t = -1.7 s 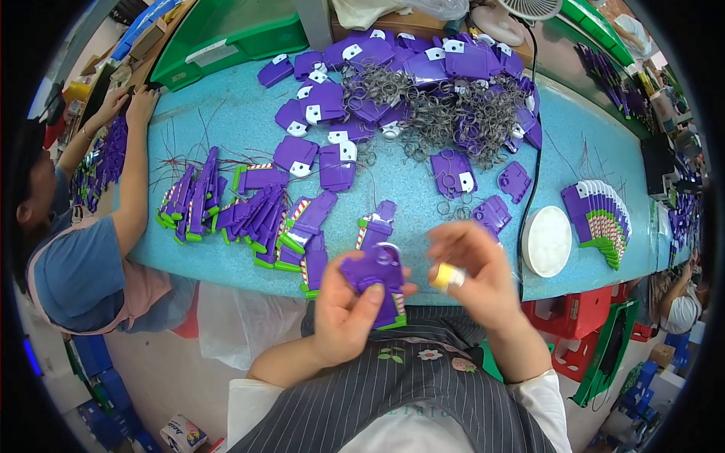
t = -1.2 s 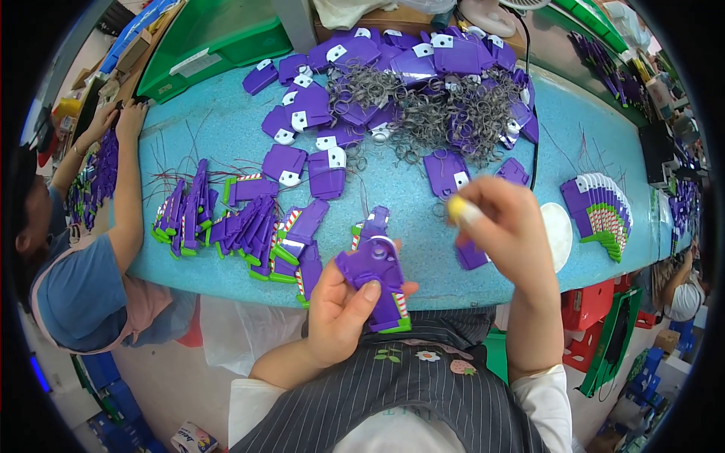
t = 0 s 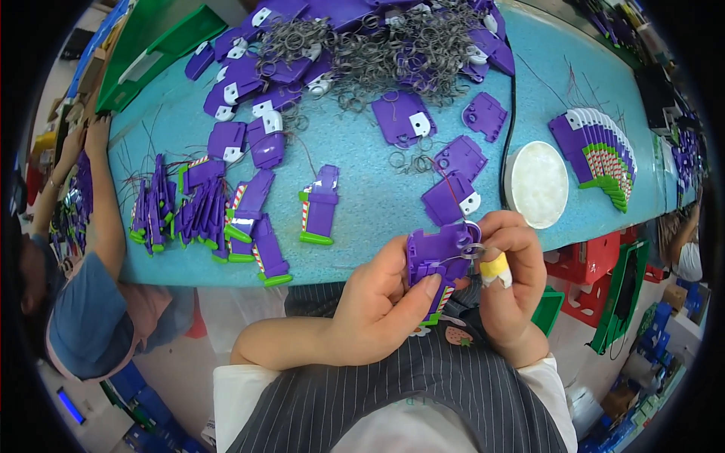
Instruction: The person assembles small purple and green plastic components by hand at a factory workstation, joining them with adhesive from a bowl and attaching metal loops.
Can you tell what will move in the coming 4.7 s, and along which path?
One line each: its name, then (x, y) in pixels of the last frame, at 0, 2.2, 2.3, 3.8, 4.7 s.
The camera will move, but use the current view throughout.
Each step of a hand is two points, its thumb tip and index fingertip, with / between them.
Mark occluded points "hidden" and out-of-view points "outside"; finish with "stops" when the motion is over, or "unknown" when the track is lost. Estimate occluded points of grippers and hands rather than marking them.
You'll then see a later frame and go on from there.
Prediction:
purple toy wing with green tip and housing: (437, 270) (413, 327) (413, 327) (587, 246) (570, 153)
purple cover with white corner: (451, 198) (421, 307) (421, 308) (606, 227) (559, 131)
purple cover with white corner: (227, 142) (227, 142) (227, 142) hidden (415, 291)
left hand: (435, 283)/(448, 240) (410, 322)/(414, 300) (410, 323)/(415, 300) (273, 177)/(276, 125) (390, 281)/(412, 247)
right hand: (490, 262)/(490, 246) (435, 310)/(443, 285) (435, 313)/(444, 289) (601, 252)/(610, 217) (402, 317)/(414, 252)

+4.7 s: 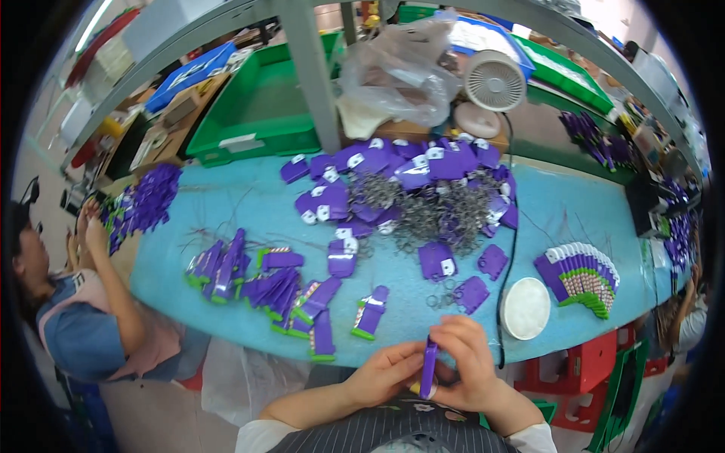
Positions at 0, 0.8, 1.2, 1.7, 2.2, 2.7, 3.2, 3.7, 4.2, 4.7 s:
purple housing base plate: (427, 369) (333, 340) (328, 322) (380, 331) (390, 337) (403, 350) (406, 355) (415, 357) (402, 339) (405, 340)
purple cover with white corner: (433, 365) (418, 317) stops
purple toy wing with green tip: (370, 313) (365, 312) (376, 308) (376, 362) (394, 365) (401, 376) (403, 380) (401, 371) (406, 367) (398, 355)
left hand: (416, 359)/(433, 340) (324, 338)/(335, 328) (323, 329)/(333, 315) (379, 340)/(387, 326) (393, 350)/(402, 334) (400, 365)/(409, 346) (404, 368)/(416, 351) (409, 371)/(413, 345) (411, 362)/(417, 337) (410, 358)/(406, 335)
right hand: (419, 386)/(437, 335) (376, 347)/(385, 293) (390, 346)/(385, 326) (445, 337)/(430, 318) (432, 344)/(431, 324) (429, 355)/(434, 338) (431, 366)/(437, 339) (431, 357)/(438, 339) (443, 339)/(447, 310) (421, 351)/(422, 324)

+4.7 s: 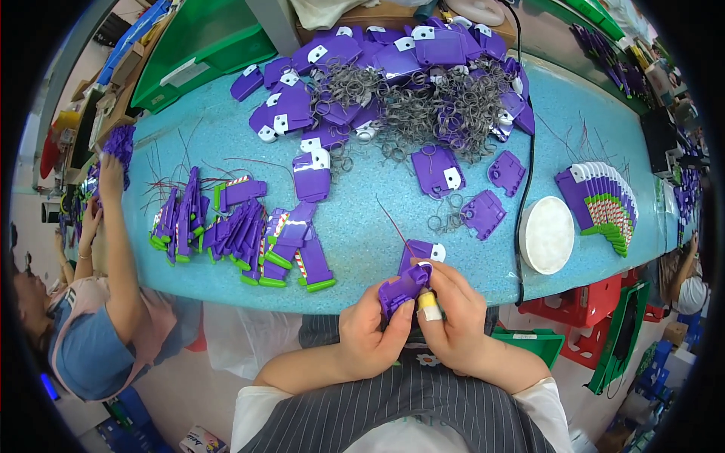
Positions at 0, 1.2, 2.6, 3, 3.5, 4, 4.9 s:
purple housing base plate: (403, 288) (353, 276) (402, 204) (430, 213) (435, 208) (419, 226) (455, 292)
purple toy wing with green tip: (395, 314) (373, 315) (418, 263) (439, 271) (433, 273) (434, 270) (452, 336)
metal loop spring: hidden hidden (492, 205) (482, 220) (482, 229) (500, 242) (551, 285)
left hand: (410, 310)/(404, 281) (351, 293)/(361, 264) (399, 221)/(415, 195) (427, 227)/(447, 209) (420, 218)/(446, 208) (425, 241)/(429, 216) (446, 317)/(464, 281)
right hand: (425, 301)/(425, 267) (450, 243)/(440, 221) (507, 228)/(503, 210) (503, 235)/(494, 216) (494, 253)/(486, 238) (518, 266)/(509, 249) (557, 307)/(559, 290)

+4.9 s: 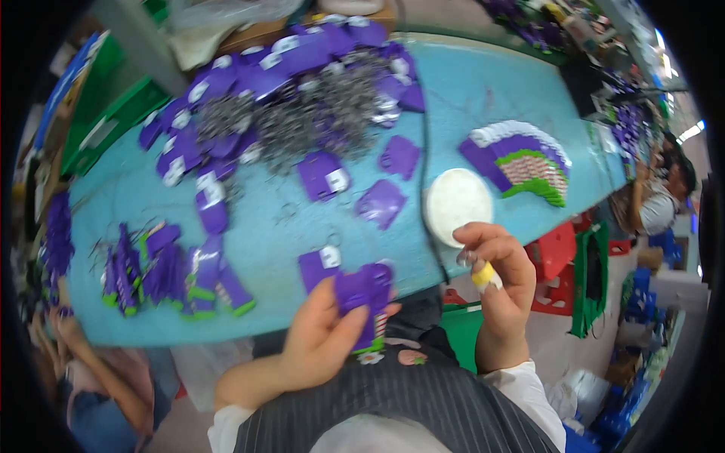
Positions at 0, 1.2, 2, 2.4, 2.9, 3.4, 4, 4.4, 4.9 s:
purple housing base plate: (362, 288) (309, 327) hidden hidden hidden hidden hidden hidden hidden
purple cover with white corner: (319, 267) (330, 274) (351, 320) (325, 331) (321, 327) (291, 291) (523, 216) (468, 153) (464, 152)
purple toy wing with green tip: (370, 331) (331, 367) (356, 366) (337, 367) (349, 356) (326, 310) (508, 255) (490, 177) (490, 180)
metal loop spring: (467, 259) (316, 315) hidden hidden hidden hidden hidden hidden hidden
purple cover with white corner: (212, 208) (212, 208) (212, 208) (212, 208) (212, 208) (212, 208) (212, 208) (201, 211) (307, 324)
left hand: (360, 314)/(370, 275) (316, 354)/(317, 319) (351, 348)/(349, 320) (313, 343)/(321, 323) (319, 341)/(317, 319) (292, 301)/(289, 281) (243, 261)/(218, 212) (211, 230)/(187, 196) (328, 330)/(294, 270)
right hand: (481, 280)/(477, 262) (346, 275)/(343, 249) (360, 327)/(356, 286) (347, 333)/(344, 321) (348, 344)/(350, 315) (344, 326)/(346, 315) (502, 244)/(516, 207) (488, 161)/(502, 139) (347, 343)/(305, 298)

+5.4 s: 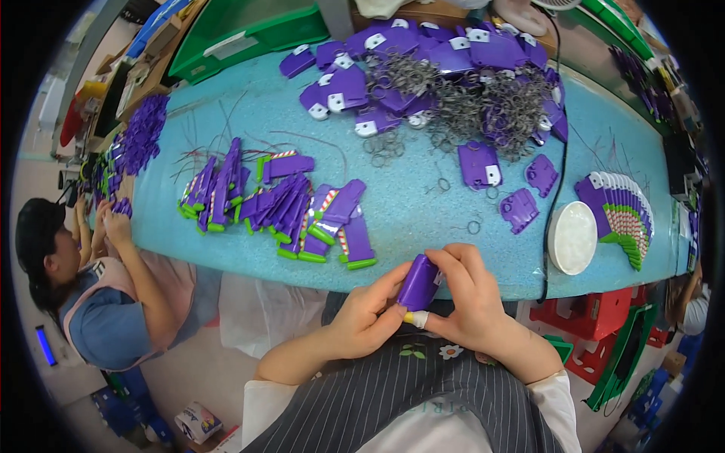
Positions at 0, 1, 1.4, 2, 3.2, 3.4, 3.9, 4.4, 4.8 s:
purple cover with white corner: (420, 283) (421, 237) stops
purple housing base plate: (411, 283) (383, 230) (442, 306) (433, 280) (435, 273) (439, 270) (444, 297) (451, 307) (472, 267)
purple toy wing with green tip: (338, 211) (412, 283) (421, 320) (432, 322) (439, 310) (446, 305) (428, 333) (445, 327) (464, 310)
metal loop spring: (473, 226) (473, 226) (473, 226) (473, 226) (473, 226) (473, 226) (473, 226) (507, 273) (499, 297)
left hand: (403, 310)/(415, 262) (372, 244)/(391, 222) (436, 317)/(435, 302) (429, 302)/(441, 273) (436, 293)/(435, 265) (440, 295)/(444, 262) (433, 316)/(445, 291) (442, 317)/(455, 291) (470, 289)/(480, 267)
right hand: (416, 314)/(430, 254) (438, 319)/(429, 289) (479, 233)/(464, 203) (464, 291)/(469, 267) (454, 292)/(452, 262) (456, 290)/(459, 261) (479, 298)/(474, 289) (510, 276)/(514, 264) (507, 313)/(513, 302)

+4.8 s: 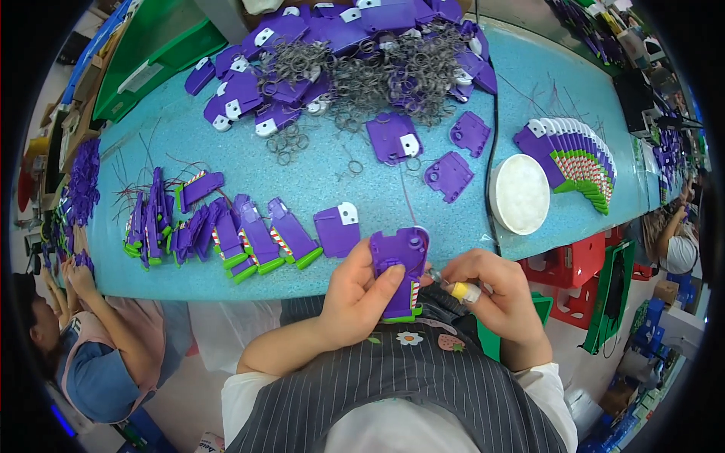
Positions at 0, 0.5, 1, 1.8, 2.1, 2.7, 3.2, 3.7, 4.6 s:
purple cover with white corner: (338, 230) (338, 230) (338, 230) (338, 230) (338, 230) (338, 230) (441, 251) (406, 299) (403, 293)
purple housing base plate: (399, 250) (409, 278) (418, 273) (418, 268) (421, 271) (414, 339) (369, 296) hidden hidden
purple toy wing with green tip: (400, 298) (412, 307) (414, 317) (414, 312) (416, 317) (426, 354) (374, 346) (401, 339) (394, 304)
metal loop spring: (437, 276) (494, 255) (549, 230) (530, 242) (448, 269) (409, 276) (382, 281) hidden hidden
left hand: (401, 274)/(409, 248) (403, 295)/(411, 264) (413, 299)/(429, 266) (411, 294)/(423, 260) (414, 299)/(428, 259) (396, 353)/(416, 333) (375, 333)/(381, 284) (405, 330)/(410, 290) (404, 308)/(409, 289)
right hand: (452, 291)/(456, 279) (543, 254)/(547, 245) (548, 257)/(552, 239) (535, 268)/(537, 249) (472, 288)/(466, 272) (451, 321)/(436, 305) (447, 253)/(455, 231) (420, 296)/(412, 273) (417, 309)/(428, 288)

